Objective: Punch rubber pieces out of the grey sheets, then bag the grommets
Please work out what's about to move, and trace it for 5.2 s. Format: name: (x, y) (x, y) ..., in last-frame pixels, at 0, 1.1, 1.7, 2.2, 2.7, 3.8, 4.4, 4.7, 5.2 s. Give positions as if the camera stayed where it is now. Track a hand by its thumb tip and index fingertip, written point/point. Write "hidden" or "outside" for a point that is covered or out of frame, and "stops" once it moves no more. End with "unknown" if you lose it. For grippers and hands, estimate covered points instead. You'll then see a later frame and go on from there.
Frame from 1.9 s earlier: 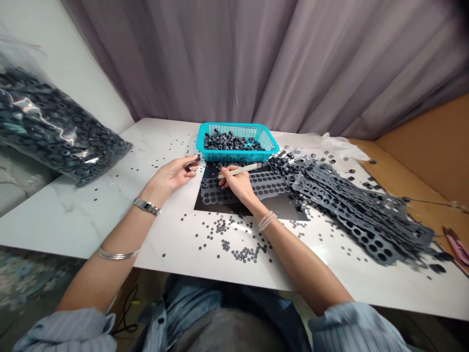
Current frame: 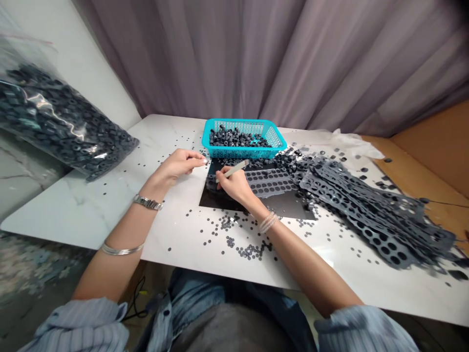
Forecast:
white pen-shaped tool: (235, 169) (239, 168) (229, 163) (235, 163) (264, 176) (291, 181) (286, 187) (283, 187) (418, 176)
grey perforated rubber sheet: (255, 182) (255, 182) (255, 182) (255, 182) (255, 182) (255, 182) (248, 185) (248, 183) (352, 157)
small black rubber grommet: hidden (213, 172) (211, 174) (193, 145) (198, 151) hidden hidden hidden hidden
left hand: (207, 164)/(206, 164) (207, 176)/(214, 173) (209, 179)/(211, 180) (197, 149)/(194, 149) (198, 150)/(198, 149) (225, 138)/(232, 126) (207, 175)/(201, 172) unknown
right hand: (218, 172)/(220, 182) (219, 167)/(221, 178) (217, 170)/(216, 177) (219, 169)/(219, 177) (246, 163)/(242, 173) (280, 169)/(277, 176) (293, 176)/(286, 175) (292, 173)/(284, 173) (412, 171)/(416, 168)

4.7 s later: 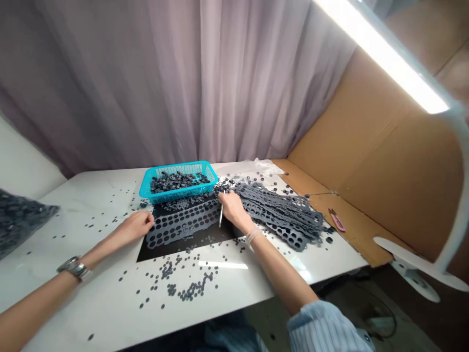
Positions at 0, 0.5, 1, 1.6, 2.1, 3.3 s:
white pen-shaped tool: (221, 214) (288, 185) (297, 215) (199, 227) (234, 202) (227, 189)
grey perforated rubber sheet: (186, 221) (248, 182) (263, 205) (273, 210) stops
turquoise plastic basket: (180, 182) (180, 182) (180, 182) (180, 182) (180, 182) (168, 196)
right hand: (225, 201)/(220, 202) (285, 182)/(285, 180) (291, 203)/(293, 208) (199, 209)/(197, 214) (229, 188)/(230, 191) (225, 182)/(226, 184)

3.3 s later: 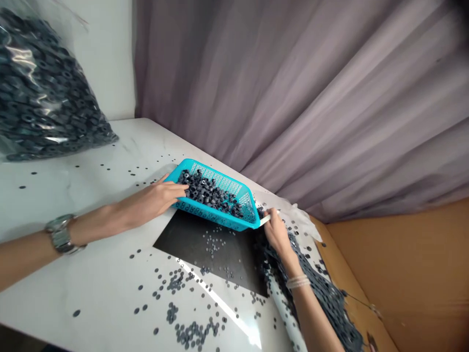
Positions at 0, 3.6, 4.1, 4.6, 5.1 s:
clear zip bag of grommets: (44, 93) (59, 85) (137, 132) (151, 134) (146, 127)
left hand: (175, 197)/(186, 200) (122, 66)/(136, 85) (194, 120)/(205, 125) (212, 122)/(220, 131) (216, 108)/(216, 121)
right hand: (266, 214)/(265, 215) (76, 217)/(134, 198) (138, 192)/(133, 173) (148, 203)/(135, 202) (142, 197)/(135, 193)

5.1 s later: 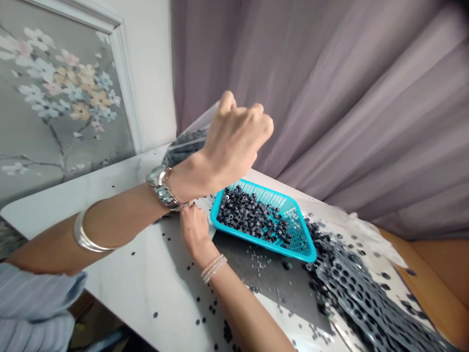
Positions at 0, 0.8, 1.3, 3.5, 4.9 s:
clear zip bag of grommets: (189, 149) (206, 182) (206, 188) stops
small black rubber grommet: hidden (264, 243) (293, 252) hidden hidden
left hand: (257, 128)/(256, 139) (287, 178)/(288, 186) (287, 234)/(293, 226) (292, 225)/(293, 219) (276, 212)/(278, 205)
right hand: (190, 210)/(183, 207) (270, 243)/(269, 248) (297, 257)/(301, 256) (278, 217)/(270, 212) (295, 224)/(278, 200)

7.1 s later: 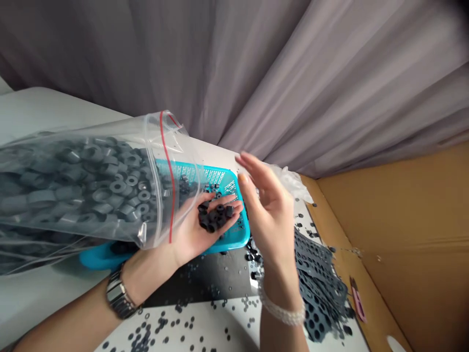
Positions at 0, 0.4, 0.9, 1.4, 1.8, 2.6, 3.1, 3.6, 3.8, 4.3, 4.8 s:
handful of black grommets: (215, 216) (213, 215) (209, 212) (211, 213) (211, 212) (206, 209) (205, 207) stops
left hand: (218, 196)/(222, 192) (214, 192)/(217, 188) (211, 190)/(216, 183) (210, 191)/(210, 187) (211, 188)/(218, 184) (208, 186)/(227, 184) (204, 184)/(220, 178) (203, 182)/(219, 177) (202, 182)/(221, 179) (205, 181)/(222, 180) (206, 181)/(225, 181)
right hand: (238, 179)/(232, 159) (236, 204)/(230, 204) (255, 178)/(251, 181) (224, 178)/(215, 168) (231, 212)/(223, 204) (242, 193)/(237, 186) (219, 203)/(219, 198) (229, 197)/(226, 197) (237, 189)/(232, 193) (254, 181)/(242, 189) (240, 185)/(240, 191)

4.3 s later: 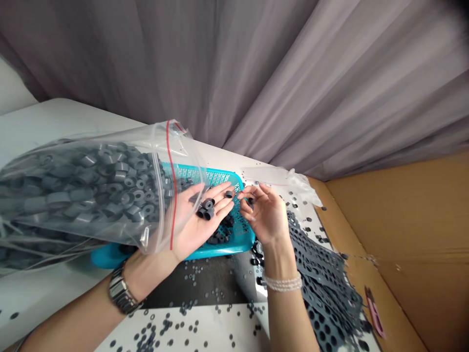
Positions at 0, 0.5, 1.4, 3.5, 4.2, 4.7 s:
left hand: (209, 183)/(226, 183) (210, 184)/(229, 184) (210, 188)/(228, 185) (198, 187)/(209, 178) (203, 188)/(215, 181) (203, 187)/(218, 179)
right hand: (258, 184)/(246, 191) (243, 188)/(244, 194) (219, 209)/(218, 204) (221, 199)/(222, 204) (239, 192)/(240, 200) (222, 199)/(221, 195)

